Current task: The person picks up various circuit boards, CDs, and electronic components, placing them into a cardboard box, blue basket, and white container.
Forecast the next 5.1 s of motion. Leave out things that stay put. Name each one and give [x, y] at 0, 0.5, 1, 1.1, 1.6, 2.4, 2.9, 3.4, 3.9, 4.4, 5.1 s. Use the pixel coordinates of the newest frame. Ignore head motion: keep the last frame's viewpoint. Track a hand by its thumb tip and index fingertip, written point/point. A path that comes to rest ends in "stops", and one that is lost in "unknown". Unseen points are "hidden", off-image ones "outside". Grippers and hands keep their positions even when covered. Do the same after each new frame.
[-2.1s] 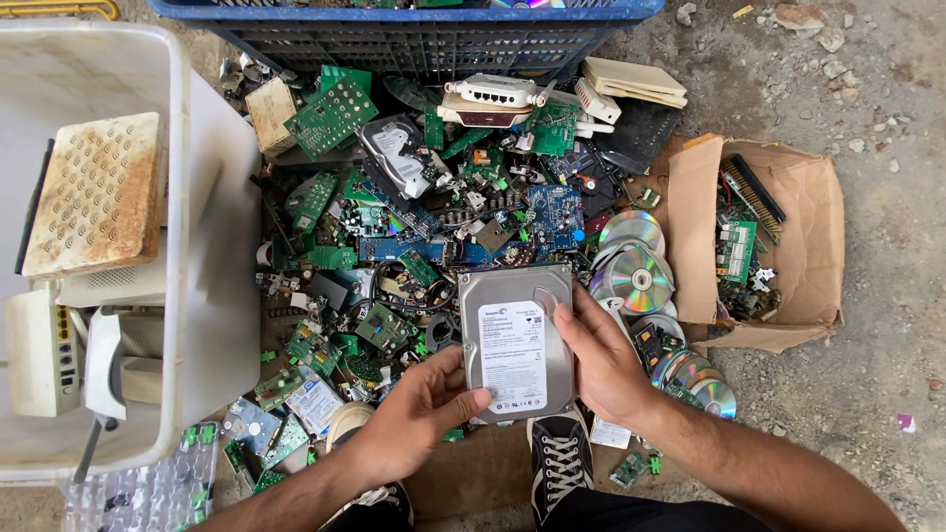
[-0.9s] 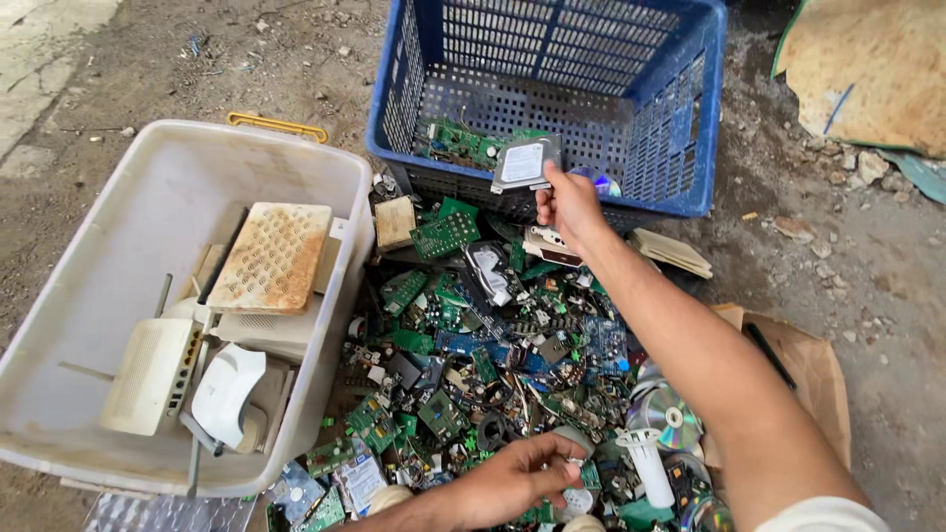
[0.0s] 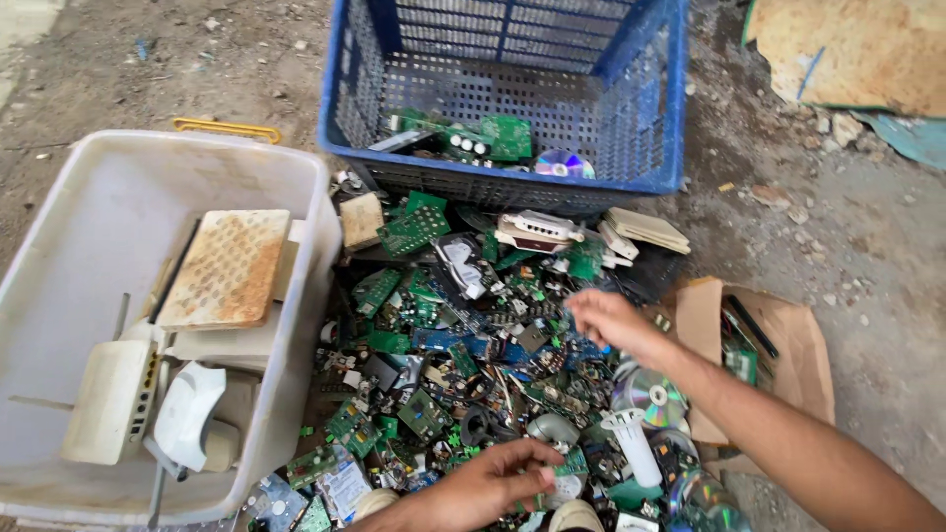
grey hard drive with white label: [623, 303] [623, 303] [623, 292] [621, 292] [628, 324] [568, 440] [539, 426] [566, 434] [592, 508] [552, 403] [544, 397]
blue circuit board with small display: [587, 346] [587, 346] [587, 346] [587, 346] [570, 344] [512, 392] stops
left hand: [549, 473]/[561, 465] [528, 473]/[531, 469] [516, 469]/[519, 470] [518, 471]/[519, 473] [532, 472]/[530, 476] [543, 435]/[563, 460] [508, 452]/[509, 427] [501, 391]/[514, 390] [562, 508]/[563, 512] [522, 432]/[530, 413] [522, 421]/[530, 401]
right hand: [576, 312]/[562, 308] [616, 381]/[607, 382] [609, 311]/[639, 300] [604, 314]/[636, 303] [628, 332]/[640, 329] [576, 490]/[581, 477] [595, 465]/[575, 423] [623, 441]/[582, 431] [605, 470]/[603, 485] [613, 428]/[559, 409] [577, 452]/[555, 415]

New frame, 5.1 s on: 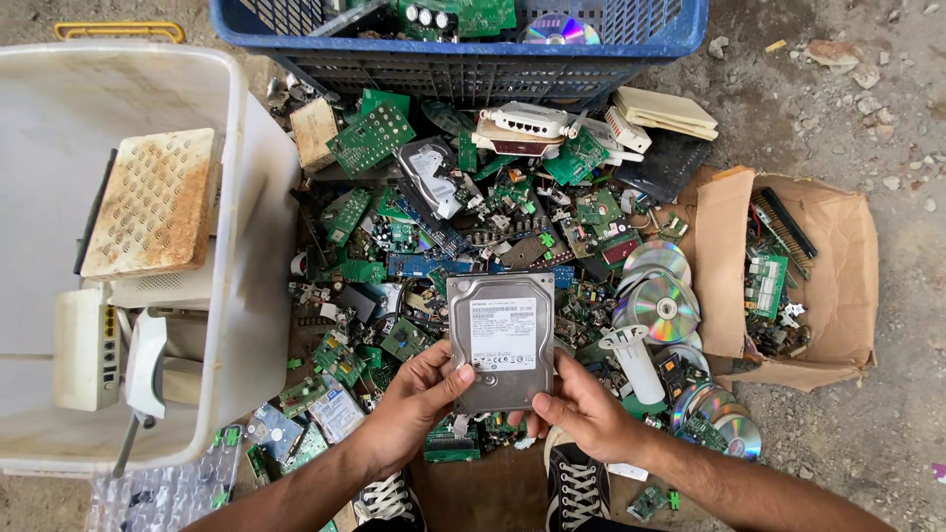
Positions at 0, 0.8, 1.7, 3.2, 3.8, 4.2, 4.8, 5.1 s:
grey hard drive with white label: [501, 341] [443, 110] [396, 22] [413, 25] stops
black D-Link router: [665, 163] [665, 163] [665, 163] [662, 159] [630, 247] [540, 327] [483, 372] [468, 389]
left hand: [470, 372]/[486, 345] [417, 338]/[432, 322] [442, 350]/[461, 339] [430, 370]/[444, 369] [452, 386]/[467, 382] [495, 424]/[501, 399] [441, 423]/[460, 392] [411, 397]/[428, 376]
right hand: [538, 401]/[519, 357] [472, 150]/[459, 151] [414, 2]/outside [660, 182]/[651, 203] [650, 303]/[643, 313] [586, 397]/[572, 384] [569, 368]/[544, 328] [547, 407]/[533, 394]

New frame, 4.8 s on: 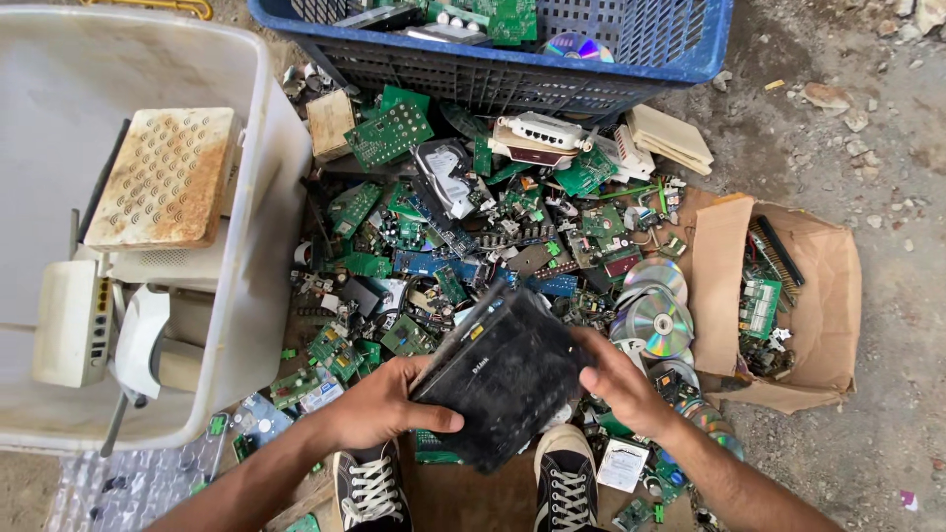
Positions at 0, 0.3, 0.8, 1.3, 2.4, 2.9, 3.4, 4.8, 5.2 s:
black D-Link router: [503, 375] [487, 393] [505, 350] [497, 399] [33, 343] [34, 300] [53, 302] stops
small black plastic box: [359, 297] [359, 297] [359, 297] [359, 297] [359, 297] [359, 297] [359, 297] [369, 292] [406, 337]
left hand: [461, 423]/[478, 394] [433, 396]/[447, 376] [422, 329]/[446, 314] [400, 314]/[447, 341] outside outside outside [368, 316]/[357, 273] [400, 334]/[426, 330]
right hand: [584, 377]/[556, 337] [558, 414]/[542, 402] [564, 400]/[555, 385] [573, 411]/[549, 390] [532, 337]/[513, 341] unknown

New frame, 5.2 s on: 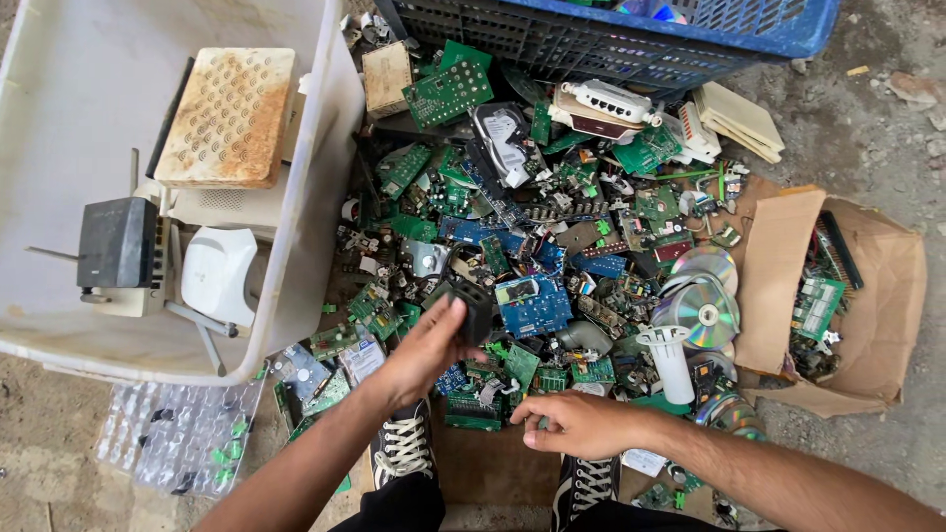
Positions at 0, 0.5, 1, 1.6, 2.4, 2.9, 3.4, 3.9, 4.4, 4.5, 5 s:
small black plastic box: [463, 309] [529, 339] [543, 352] [345, 225] [170, 266] stops
blue circuit board with small display: [532, 304] [532, 304] [532, 304] [532, 304] [532, 304] [532, 304] [532, 303] [535, 288] [509, 335] [507, 340] [494, 342]
left hand: [463, 306]/[484, 304] [521, 357]/[532, 336] [538, 385]/[546, 352] [342, 263]/[336, 226] [97, 276]/[90, 268] [313, 293]/[325, 290] [448, 362]/[454, 359] [456, 368]/[463, 365] [474, 366]/[475, 309] [467, 356]/[471, 323] [459, 338]/[450, 364]
right hand: [526, 440]/[514, 425] [559, 371]/[554, 362] [571, 346]/[558, 341] [567, 355]/[541, 353] [546, 337]/[523, 346] [531, 385]/[519, 382] [561, 341]/[555, 320] [570, 297]/[575, 293] [561, 321]/[545, 332] [554, 322]/[535, 334] [554, 340]/[534, 334]

